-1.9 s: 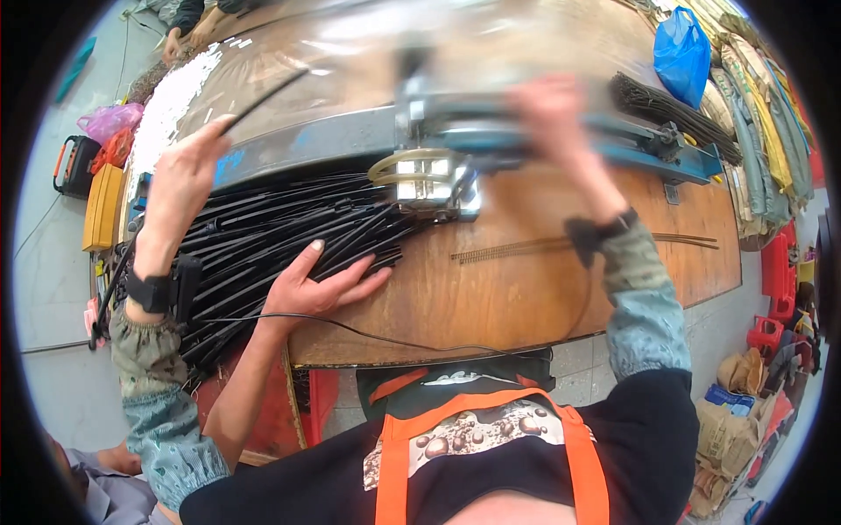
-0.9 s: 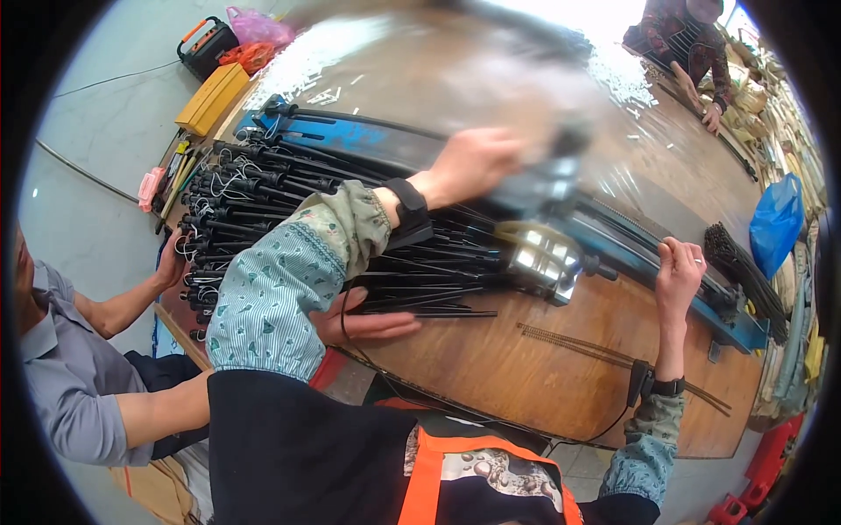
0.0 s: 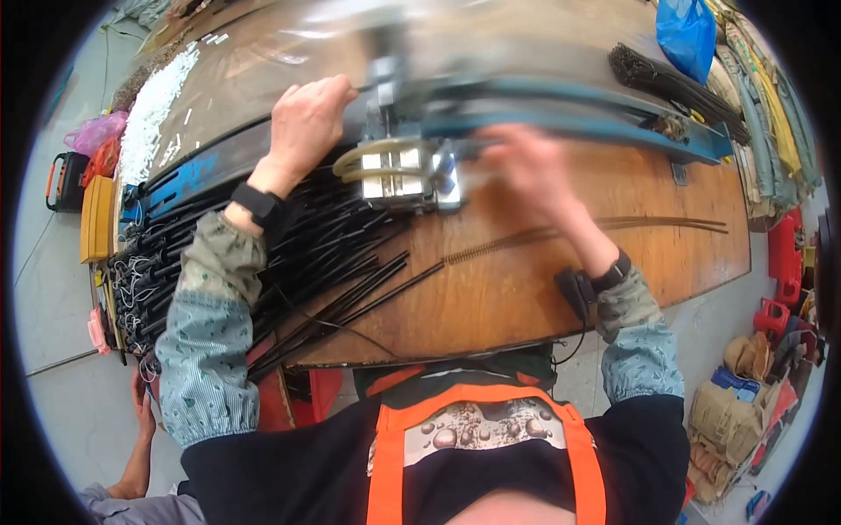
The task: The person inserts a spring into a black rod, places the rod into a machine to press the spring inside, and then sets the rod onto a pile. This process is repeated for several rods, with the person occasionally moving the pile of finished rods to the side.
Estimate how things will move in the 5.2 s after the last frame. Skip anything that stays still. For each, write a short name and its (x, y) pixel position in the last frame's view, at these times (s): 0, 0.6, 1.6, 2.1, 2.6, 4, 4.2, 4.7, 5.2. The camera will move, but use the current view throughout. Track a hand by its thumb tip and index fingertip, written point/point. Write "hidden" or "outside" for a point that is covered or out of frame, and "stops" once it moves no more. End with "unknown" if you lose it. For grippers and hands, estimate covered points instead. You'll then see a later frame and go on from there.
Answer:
black rod: (243, 129) hidden (232, 75) stops
black rod: hidden hidden (327, 277) (417, 126) (327, 177) (162, 183) (160, 185) (230, 135) (214, 146)
long thin spring: (591, 222) (591, 222) (573, 218) (610, 195) (572, 198) (303, 42) (295, 50) hidden hidden
left hand: (350, 91)/(346, 91) (287, 198)/(284, 194) (372, 262)/(395, 235) (417, 134)/(469, 110) (361, 183)/(398, 150) (176, 177)/(170, 167) (171, 180)/(165, 170) (348, 97)/(335, 99) (351, 92)/(337, 97)
right hand: (495, 159)/(498, 145) (465, 248)/(464, 237) (480, 234)/(477, 203) (572, 150)/(599, 115) (517, 186)/(514, 149) (337, 86)/(345, 80) (339, 89)/(351, 83) (557, 82)/(561, 85) (550, 83)/(555, 84)

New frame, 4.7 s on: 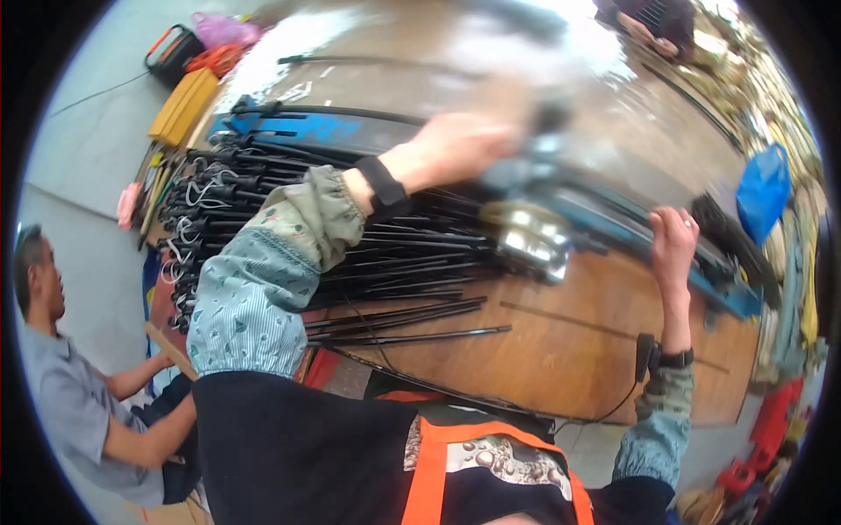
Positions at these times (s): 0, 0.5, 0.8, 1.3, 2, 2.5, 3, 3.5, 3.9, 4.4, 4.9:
black rod: (394, 118) (377, 118) (380, 120) (362, 117) hidden hidden hidden (394, 71) stops
black rod: hidden hidden hidden hidden hidden (340, 298) (355, 306) (561, 210) (522, 225) (461, 203) (444, 236)
long thin spring: (618, 332) (618, 332) (618, 332) (618, 332) (618, 332) (607, 333) (615, 321) (644, 303) (613, 312) (603, 283) (561, 270)
left hand: (505, 149)/(492, 143) (510, 146)/(493, 142) (510, 149)/(495, 146) (498, 142)/(488, 139) (428, 269)/(429, 261) (429, 291)/(434, 278) (451, 324)/(471, 312) (569, 246)/(597, 243) (533, 229)/(568, 220) (473, 218)/(513, 201) (472, 234)/(509, 220)
right hand: (654, 214)/(656, 217) (648, 211)/(650, 213) (631, 233)/(633, 219) (586, 253)/(590, 239) (522, 308)/(521, 293) (532, 284)/(529, 281) (538, 328)/(545, 306) (646, 276)/(674, 258) (632, 295)/(639, 272) (619, 282)/(623, 264) (593, 277)/(603, 257)

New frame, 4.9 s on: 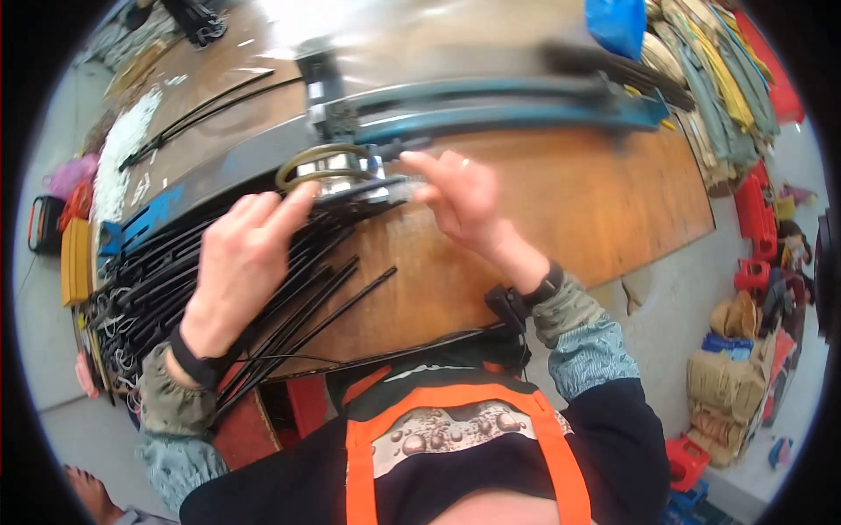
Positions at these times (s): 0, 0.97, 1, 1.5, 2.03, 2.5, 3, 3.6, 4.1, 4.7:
black rod: (250, 234) (140, 206) (139, 205) (197, 166) (195, 166) (199, 162) (207, 159) (204, 147) (197, 144) (209, 108)
long thin spring: (427, 188) (229, 60) (229, 59) hidden hidden hidden hidden hidden hidden hidden
left hand: (275, 215)/(293, 182) (156, 191)/(151, 178) (156, 190)/(151, 177) (287, 122)/(275, 127) (297, 119)/(285, 126) (274, 130)/(267, 134) (295, 120)/(284, 124) (283, 117)/(278, 119) (266, 124)/(258, 125) (313, 99)/(306, 97)
right hand: (424, 174)/(418, 149) (302, 109)/(307, 102) (307, 106)/(314, 99) (488, 82)/(492, 79) (478, 83)/(484, 79) (468, 136)/(459, 122) (467, 152)/(451, 142) (468, 175)/(467, 156) (530, 240)/(529, 220) (531, 245)/(532, 228)

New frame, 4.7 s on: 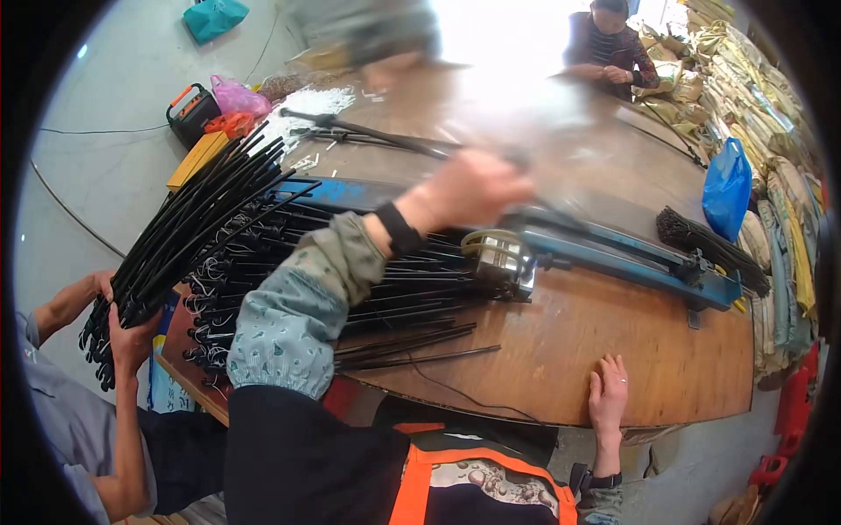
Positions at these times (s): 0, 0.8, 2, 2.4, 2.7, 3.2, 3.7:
black rod: (434, 152) (531, 303) (540, 217) (451, 173) (318, 202) (284, 370) (269, 383)
left hand: (515, 198)/(512, 194) (698, 423)/(703, 407) (744, 353)/(738, 349) (722, 283)/(712, 242) (554, 294)/(560, 297) (145, 234)/(153, 246) (140, 245)/(136, 249)
right hand: (597, 376)/(604, 363) (604, 399)/(625, 376) (764, 362)/(749, 365) (713, 328)/(690, 324) (582, 318)/(538, 319) (466, 336)/(459, 328) (444, 347)/(444, 340)

